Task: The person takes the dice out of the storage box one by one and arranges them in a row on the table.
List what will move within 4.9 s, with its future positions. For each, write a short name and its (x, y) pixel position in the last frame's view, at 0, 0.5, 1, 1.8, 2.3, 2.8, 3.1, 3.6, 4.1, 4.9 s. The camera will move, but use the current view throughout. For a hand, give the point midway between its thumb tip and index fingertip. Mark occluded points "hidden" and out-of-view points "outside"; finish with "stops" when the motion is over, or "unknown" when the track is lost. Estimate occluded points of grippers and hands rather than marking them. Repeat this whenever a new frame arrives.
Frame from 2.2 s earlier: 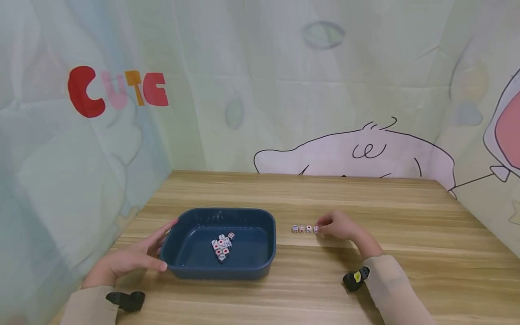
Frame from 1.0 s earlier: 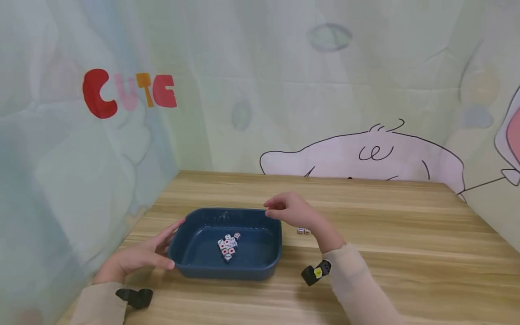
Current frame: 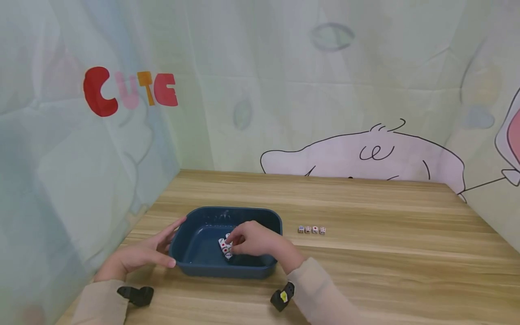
small white die: (228, 256) (228, 256) (228, 257) (230, 256) (230, 257) (231, 252) (237, 242) (256, 229) (293, 215) (327, 220)
right hand: (220, 247) (220, 253) (221, 254) (222, 256) (220, 257) (222, 252) (229, 244) (246, 230) (283, 217) (315, 222)

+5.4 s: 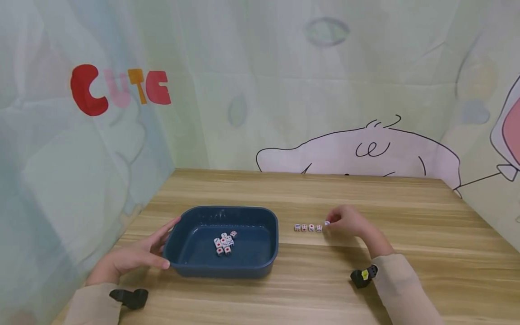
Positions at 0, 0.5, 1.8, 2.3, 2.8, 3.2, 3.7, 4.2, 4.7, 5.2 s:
right hand: (316, 226) (315, 229) (313, 212) (275, 209) (236, 224) (221, 240) (217, 248) (218, 249) stops

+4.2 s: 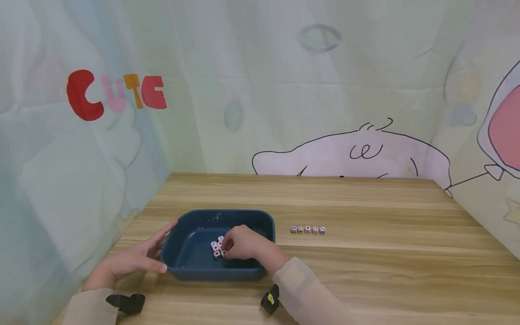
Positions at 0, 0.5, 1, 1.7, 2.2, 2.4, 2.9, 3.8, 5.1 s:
small white die: (223, 253) (224, 253) (224, 254) (225, 255) (230, 245) (240, 235) (282, 207) (332, 215) (330, 229)
right hand: (215, 252) (217, 253) (217, 253) (217, 255) (222, 246) (231, 237) (273, 211) (321, 218) (321, 231)

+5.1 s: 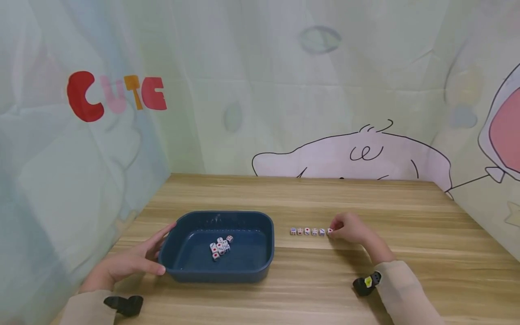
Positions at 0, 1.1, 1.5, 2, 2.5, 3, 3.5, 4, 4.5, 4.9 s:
right hand: (320, 233) (309, 210) (277, 206) (237, 221) (223, 233) (221, 237) (222, 237) (221, 239) (222, 240) (226, 232)

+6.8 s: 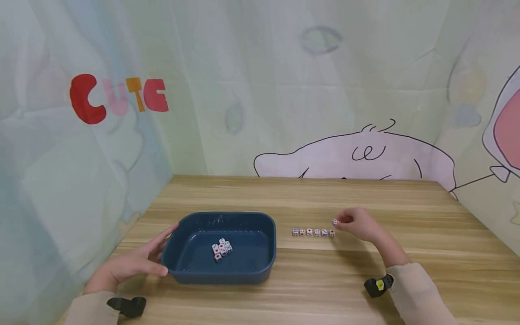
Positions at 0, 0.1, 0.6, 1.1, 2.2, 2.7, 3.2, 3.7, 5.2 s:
small white die: (336, 222) (336, 223) (339, 229) stops
right hand: (324, 224) (326, 225) (329, 232) (329, 234) (328, 226) (306, 207) (275, 205) (239, 215) (221, 246)

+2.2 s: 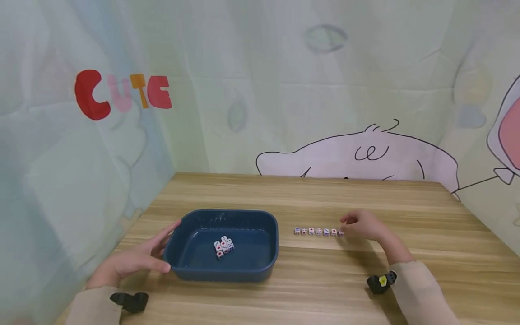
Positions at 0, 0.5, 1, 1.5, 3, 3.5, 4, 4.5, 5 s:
small white die: (231, 246) (231, 246) (231, 246) (231, 246) (230, 245) (231, 246) (230, 245) (230, 245) (237, 236)
right hand: (330, 225) (308, 206) (277, 203) (242, 213) (223, 243) (223, 246) (222, 246) (223, 246) (228, 238)

